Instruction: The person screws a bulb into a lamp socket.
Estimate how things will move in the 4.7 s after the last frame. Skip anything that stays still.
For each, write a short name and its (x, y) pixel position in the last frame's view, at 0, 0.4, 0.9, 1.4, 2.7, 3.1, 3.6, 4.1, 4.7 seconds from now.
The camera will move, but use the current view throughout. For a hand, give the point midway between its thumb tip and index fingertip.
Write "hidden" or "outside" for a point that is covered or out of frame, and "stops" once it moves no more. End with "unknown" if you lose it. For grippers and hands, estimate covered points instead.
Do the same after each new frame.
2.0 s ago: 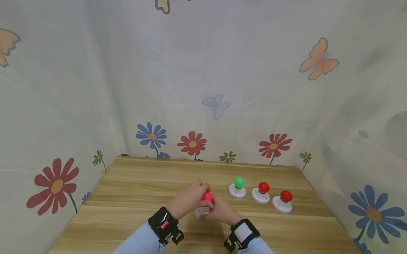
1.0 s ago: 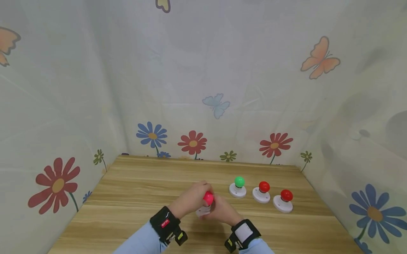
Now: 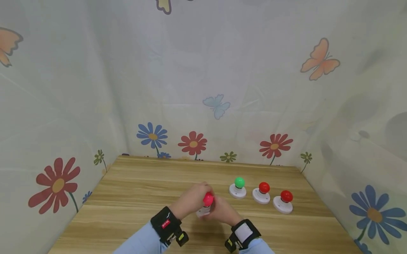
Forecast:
white lamp socket: (203, 210) (204, 210) (207, 211) (205, 212) (207, 212) (207, 212) (207, 210) (205, 206) (210, 203)
left hand: (213, 196) (215, 191) (214, 194) (216, 194) (216, 197) (215, 197) (215, 197) (190, 177) (173, 194)

